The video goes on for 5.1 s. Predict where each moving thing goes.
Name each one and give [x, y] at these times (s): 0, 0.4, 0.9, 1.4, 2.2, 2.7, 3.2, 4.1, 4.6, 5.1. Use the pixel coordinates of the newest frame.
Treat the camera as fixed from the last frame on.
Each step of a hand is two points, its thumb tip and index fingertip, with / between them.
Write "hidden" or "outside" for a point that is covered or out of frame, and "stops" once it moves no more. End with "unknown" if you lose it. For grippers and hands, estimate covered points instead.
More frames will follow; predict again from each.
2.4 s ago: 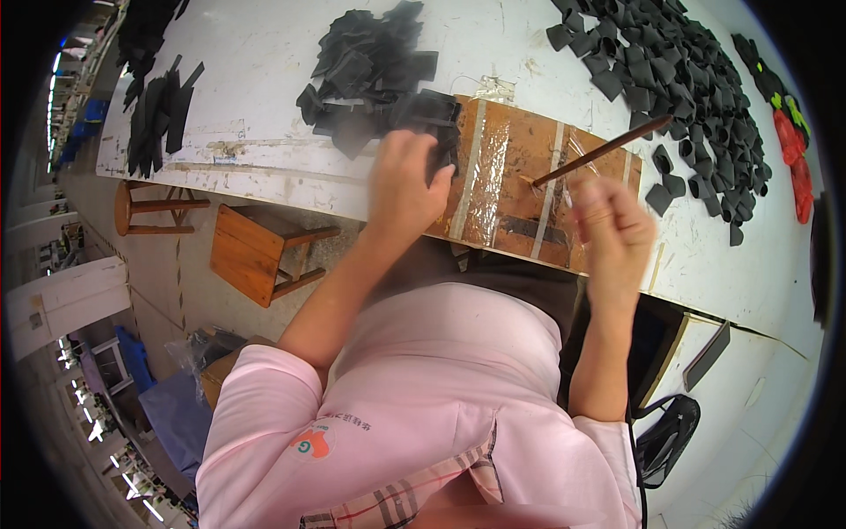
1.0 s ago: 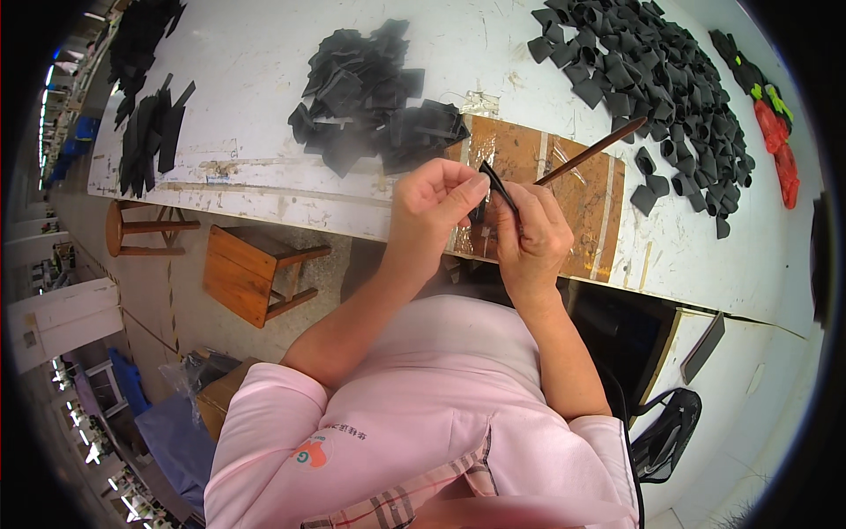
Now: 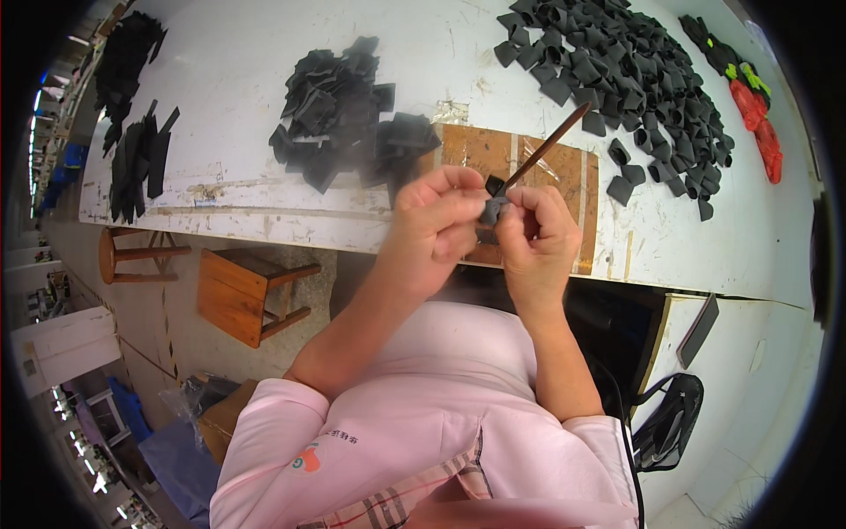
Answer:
dark grey fabric sleeve piece: [493, 204] [517, 215] [537, 130] [560, 139] [566, 123] [528, 115] [539, 132] [467, 222] [497, 224] [500, 217]
left hand: [477, 203]/[472, 179] [494, 198]/[500, 183] [505, 116]/[518, 103] [560, 131]/[570, 106] [530, 108]/[539, 98] [488, 91]/[502, 85] [526, 125]/[534, 104] [461, 234]/[472, 223] [478, 235]/[478, 223] [481, 223]/[486, 225]
right hand: [508, 208]/[510, 201] [550, 194]/[543, 219] [560, 109]/[547, 146] [543, 155]/[568, 126] [562, 137]/[567, 135] [550, 137]/[565, 136] [552, 164]/[566, 155] [496, 224]/[482, 229] [513, 226]/[512, 224] [500, 244]/[508, 231]

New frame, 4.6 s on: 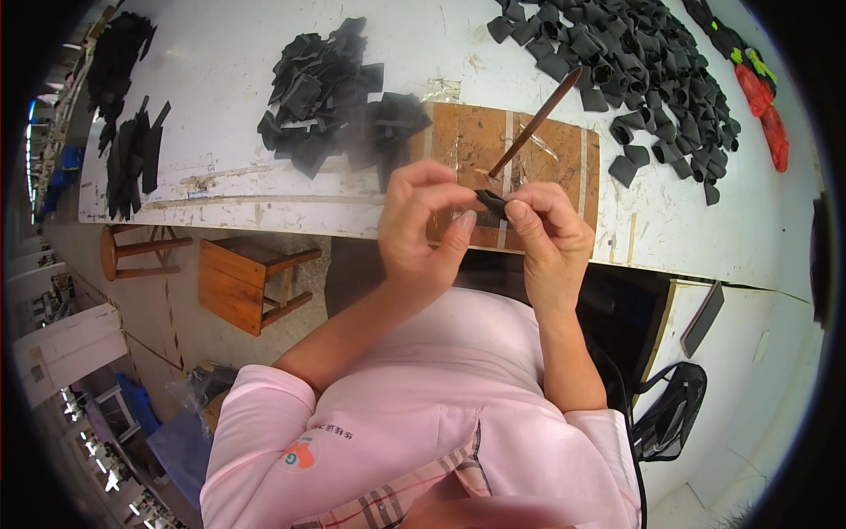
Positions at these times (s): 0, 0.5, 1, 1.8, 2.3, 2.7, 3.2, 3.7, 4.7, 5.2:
dark grey fabric sleeve piece: [492, 204] [495, 196] [491, 190] [527, 105] [559, 112] [523, 88] [521, 95] [645, 10] hidden hidden
dark grey fabric sleeve piece: hidden hidden hidden hidden hidden hidden hidden hidden [417, 178] [435, 176]
left hand: [472, 215]/[471, 203] [475, 202]/[481, 205] [477, 185]/[479, 177] [481, 81]/[507, 72] [545, 99]/[558, 77] [465, 71]/[479, 54] [470, 79]/[483, 65] [424, 117]/[420, 108] [405, 175]/[404, 175] [409, 178]/[429, 164]
right hand: [509, 206]/[508, 204] [496, 224]/[503, 211] [503, 197]/[508, 188] [568, 82]/[546, 110] [526, 139]/[563, 97] [546, 112]/[555, 101] [540, 116]/[551, 117] [639, 40]/[625, 48] [457, 175]/[457, 177] [454, 189]/[447, 177]

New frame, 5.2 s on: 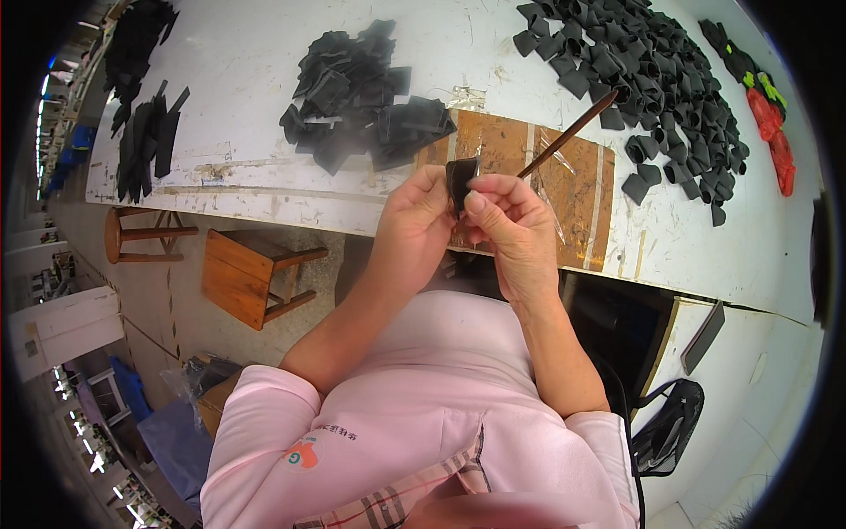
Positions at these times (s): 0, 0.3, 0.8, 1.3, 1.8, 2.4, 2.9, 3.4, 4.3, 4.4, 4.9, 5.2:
dark grey fabric sleeve piece: [461, 183] [480, 195] [499, 197] [497, 190] [513, 210] [566, 131] [572, 133] [555, 93] [550, 114] [564, 121] [548, 117] [562, 120]
left hand: [436, 182]/[456, 170] [452, 189]/[475, 181] [494, 203]/[489, 201] [488, 213]/[490, 207] [492, 211]/[499, 182] [530, 104]/[545, 90] [560, 94]/[561, 60] [511, 61]/[527, 59] [546, 94]/[545, 98] [562, 109]/[561, 106] [554, 106]/[550, 104] [551, 118]/[556, 110]
right hand: [479, 196]/[472, 185] [476, 205]/[477, 196] [501, 210]/[511, 202] [501, 221]/[510, 201] [534, 212]/[531, 213] [595, 105]/[569, 125] [590, 113]/[588, 116] [567, 125]/[589, 114] [567, 132]/[576, 126] [573, 136]/[584, 132] [568, 128]/[573, 122] [570, 145]/[581, 129]

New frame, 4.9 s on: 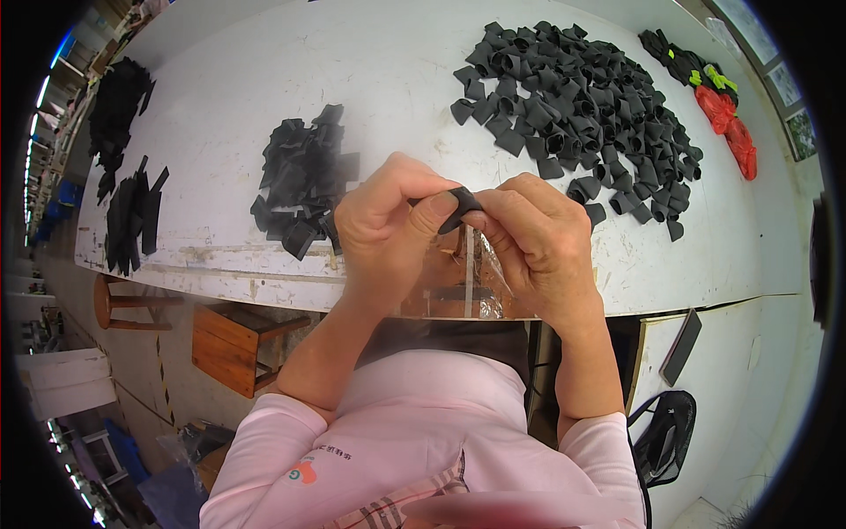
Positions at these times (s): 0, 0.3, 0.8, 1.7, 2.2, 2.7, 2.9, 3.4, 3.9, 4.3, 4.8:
dark grey fabric sleeve piece: [456, 206] [472, 203] [617, 83] hidden hidden hidden hidden hidden hidden hidden hidden
dark grey fabric sleeve piece: hidden hidden hidden [476, 273] [480, 284] [464, 267] [465, 257] [485, 227] [471, 215] [489, 216] [449, 187]
left hand: [457, 197]/[455, 195] [461, 204]/[466, 196] [428, 226]/[424, 224] [444, 287]/[442, 260] [464, 278]/[466, 275] [457, 269]/[456, 260] [447, 252]/[447, 239] [444, 219]/[462, 201] [441, 205]/[460, 183] [478, 199]/[486, 170] [400, 174]/[418, 166]
right hand: [477, 210]/[482, 203] [482, 223]/[491, 207] [596, 117]/[577, 118] [484, 247]/[474, 244] [481, 262]/[477, 244] [468, 270]/[473, 259] [474, 261]/[478, 252] [511, 204]/[502, 236] [495, 185]/[486, 216] [484, 226]/[509, 194] [478, 211]/[489, 201]

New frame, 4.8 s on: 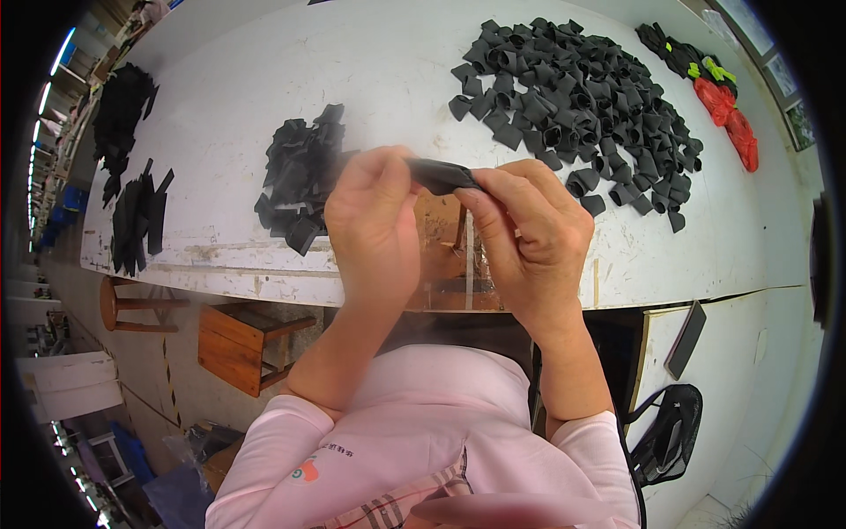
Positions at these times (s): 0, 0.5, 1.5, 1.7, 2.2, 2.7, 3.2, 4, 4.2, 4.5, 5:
dark grey fabric sleeve piece: [442, 176] [457, 187] [479, 188] [489, 183] [556, 60] hidden hidden hidden hidden hidden hidden
dark grey fabric sleeve piece: hidden hidden hidden hidden hidden [426, 236] [466, 267] [462, 255] [470, 257] [471, 239] [468, 202]
left hand: [393, 164]/[410, 157] [419, 181]/[423, 157] [459, 209]/[453, 201] [463, 206]/[454, 198] [378, 159]/[364, 153] [403, 236]/[411, 228] [416, 264]/[420, 260] [444, 269]/[443, 262] [453, 269]/[454, 241] [447, 227]/[453, 213] [440, 200]/[449, 182]
right hand: [471, 199]/[482, 188] [493, 210]/[487, 189] [499, 211]/[491, 186] [503, 200]/[495, 185] [565, 105]/[549, 93] [440, 277]/[453, 242] [454, 286]/[462, 269] [470, 278]/[473, 267] [485, 255]/[482, 248] [496, 224]/[490, 245] [481, 171]/[480, 200]

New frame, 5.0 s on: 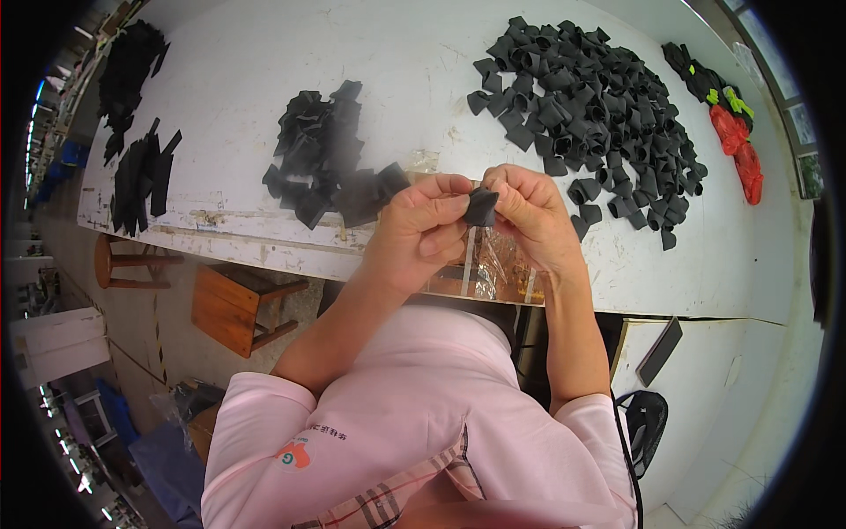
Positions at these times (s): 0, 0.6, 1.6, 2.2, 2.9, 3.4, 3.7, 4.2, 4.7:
dark grey fabric sleeve piece: [481, 206] [487, 218] [460, 207] [470, 209] [481, 211] hidden hidden hidden hidden
dark grey fabric sleeve piece: [393, 179] [393, 179] [393, 179] [393, 179] [393, 179] [403, 177] [405, 172] [479, 241] [496, 268]
left hand: [456, 201]/[466, 186] [484, 211]/[487, 202] [419, 189]/[434, 192] [485, 217]/[488, 195] [486, 211]/[483, 200] [409, 179]/[393, 173] [403, 164]/[397, 160] [448, 238]/[453, 236] [479, 251]/[484, 251]
right hand: [498, 182]/[492, 206] [464, 243]/[500, 196] [478, 224]/[490, 205] [484, 221]/[493, 206] [486, 222]/[498, 205] [615, 132]/[591, 129] [471, 255]/[472, 251] [484, 249]/[487, 236] [513, 251]/[499, 248]

